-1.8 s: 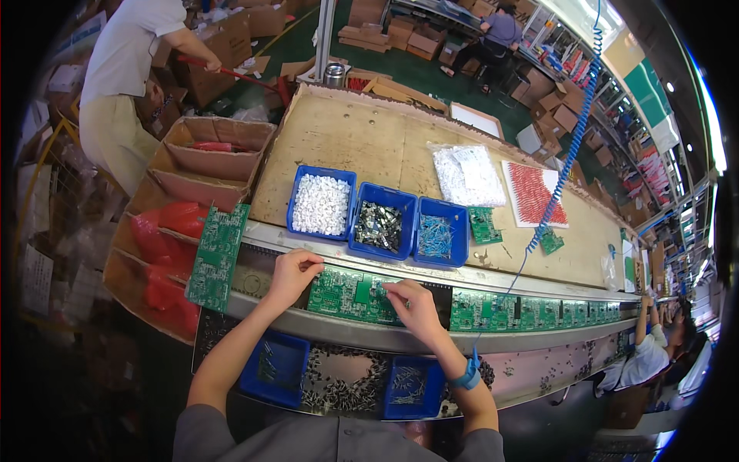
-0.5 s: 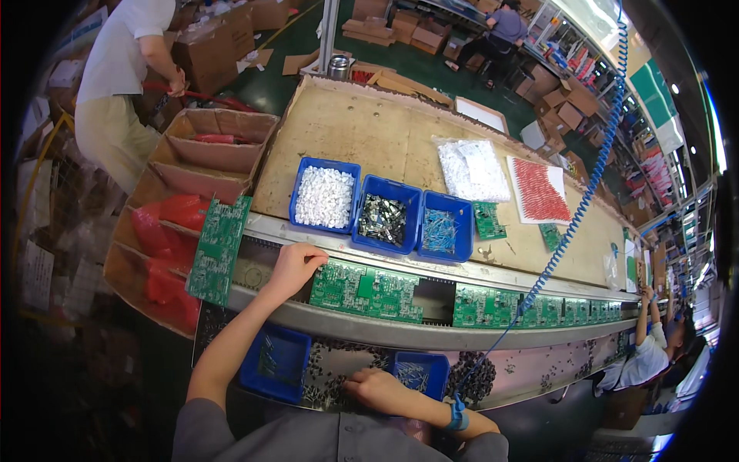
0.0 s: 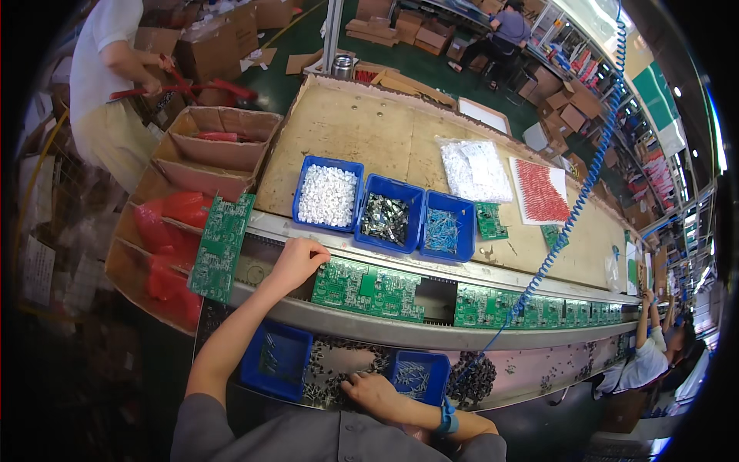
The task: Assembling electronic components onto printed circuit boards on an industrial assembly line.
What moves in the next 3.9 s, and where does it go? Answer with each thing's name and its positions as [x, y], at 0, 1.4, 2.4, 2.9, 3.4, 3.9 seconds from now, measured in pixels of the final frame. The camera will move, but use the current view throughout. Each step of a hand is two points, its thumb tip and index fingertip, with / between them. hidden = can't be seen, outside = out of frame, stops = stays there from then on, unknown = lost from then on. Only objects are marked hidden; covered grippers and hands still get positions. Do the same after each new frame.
left hand: [327, 257]/[325, 255] [340, 400]/[358, 386] [345, 385]/[348, 383] [329, 293]/[333, 290] [328, 279]/[340, 267] [329, 280]/[343, 265]
right hand: [356, 391]/[350, 386] [395, 293]/[392, 288] [392, 295]/[393, 287] [353, 382]/[349, 375] stops

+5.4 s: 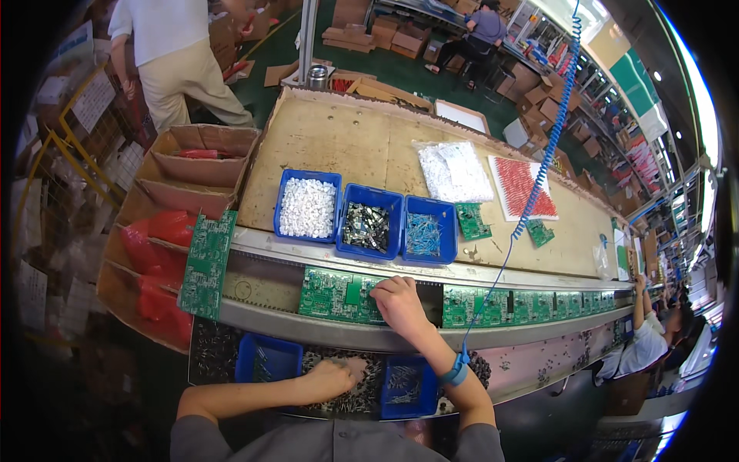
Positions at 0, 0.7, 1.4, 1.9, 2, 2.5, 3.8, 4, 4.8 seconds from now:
left hand: [343, 384]/[343, 380] [342, 384]/[344, 381] [320, 302]/[323, 297] [316, 292]/[327, 280] [317, 290]/[326, 279] [319, 294]/[328, 285] [345, 381]/[353, 376] [350, 364]/[354, 357] [349, 297]/[352, 295]

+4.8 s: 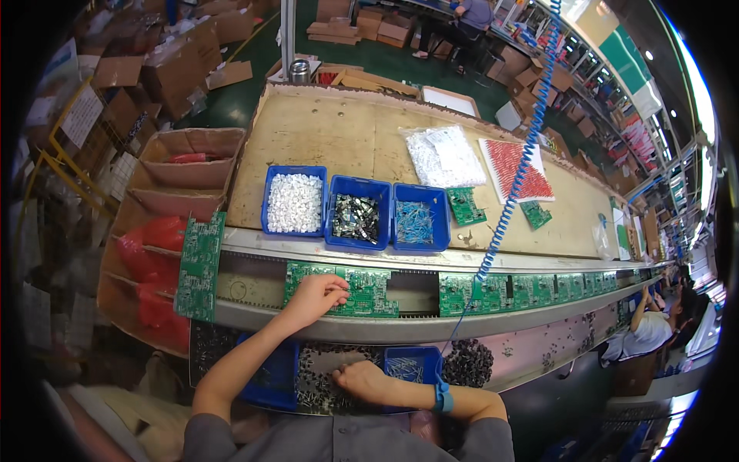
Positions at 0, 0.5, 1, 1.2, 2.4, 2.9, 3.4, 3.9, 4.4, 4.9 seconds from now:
left hand: [342, 290]/[346, 288] [348, 288]/[350, 284] [347, 289]/[347, 288] [351, 289]/[351, 288] [353, 355]/[356, 347] [342, 378]/[347, 372] [343, 378]/[349, 370] [300, 306]/[304, 303] [291, 287]/[292, 282] [293, 285]/[295, 278]
right hand: [344, 380]/[342, 376] [345, 375]/[345, 374] [349, 377]/[346, 373] [349, 379]/[345, 374] [369, 284]/[365, 279] [367, 287]/[363, 283] [365, 292]/[364, 284] [344, 376]/[340, 371] stops

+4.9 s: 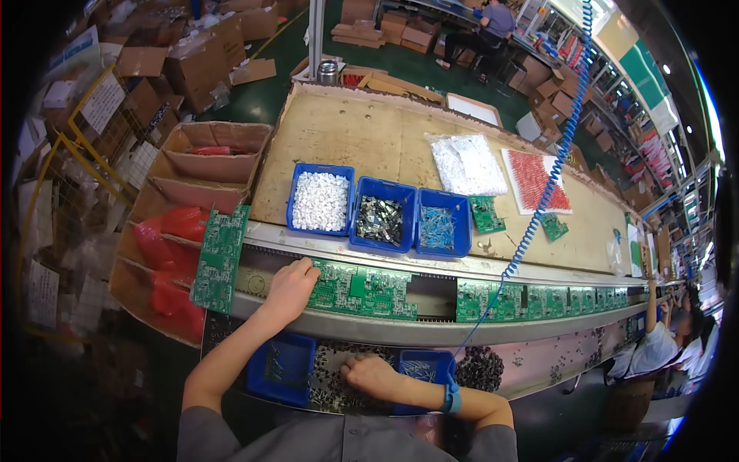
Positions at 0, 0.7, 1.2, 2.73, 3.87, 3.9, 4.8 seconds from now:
left hand: [313, 282]/[315, 275] [317, 280]/[319, 276] [291, 366]/[284, 353] [301, 365]/[302, 360] [309, 346]/[309, 341] [314, 343]/[315, 337] [377, 304]/[373, 301]
right hand: [353, 376]/[351, 373] [350, 344]/[348, 339] [333, 277]/[328, 273] [333, 277]/[328, 275] [389, 351]/[390, 347] [398, 360]/[399, 356] [407, 389]/[408, 386]

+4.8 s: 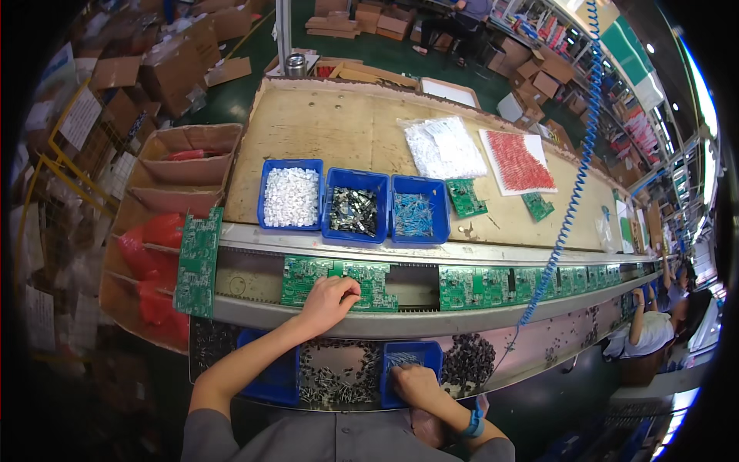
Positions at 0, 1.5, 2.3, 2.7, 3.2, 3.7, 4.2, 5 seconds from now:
left hand: [358, 297]/[354, 294] [290, 369]/[280, 353] [282, 364]/[281, 360] [277, 360]/[277, 353] [289, 312]/[291, 307] [297, 292]/[296, 290] [298, 293]/[297, 291] [272, 300]/[271, 287]
right hand: [398, 381]/[399, 378] [371, 297]/[367, 290] [371, 300]/[367, 296] [370, 301]/[366, 297] [404, 384]/[402, 380] [402, 386]/[402, 384] [392, 377]/[394, 372] [400, 375]/[408, 372]

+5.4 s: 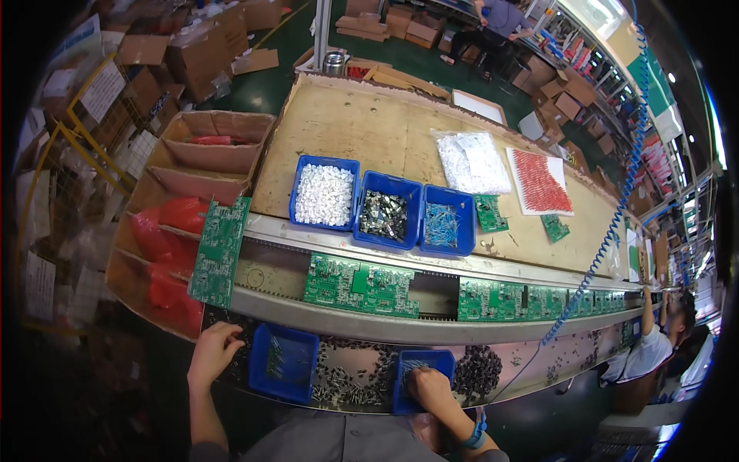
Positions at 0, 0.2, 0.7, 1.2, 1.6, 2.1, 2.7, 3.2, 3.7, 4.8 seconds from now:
left hand: [240, 344]/[238, 330] [245, 353]/[243, 336] [247, 355]/[248, 343] [247, 352]/[245, 346] [247, 351]/[244, 346] [247, 350]/[243, 345] [242, 348]/[238, 342] [234, 340]/[234, 334] [336, 299]/[339, 294] [343, 300]/[344, 297]
right hand: [408, 381]/[415, 379] [407, 379]/[413, 377] [420, 381]/[420, 377] [370, 313]/[364, 306] [331, 290]/[328, 284] [331, 289]/[327, 283] [330, 294]/[326, 291] [426, 324]/[425, 316] [468, 375]/[476, 363] [468, 368]/[472, 366]

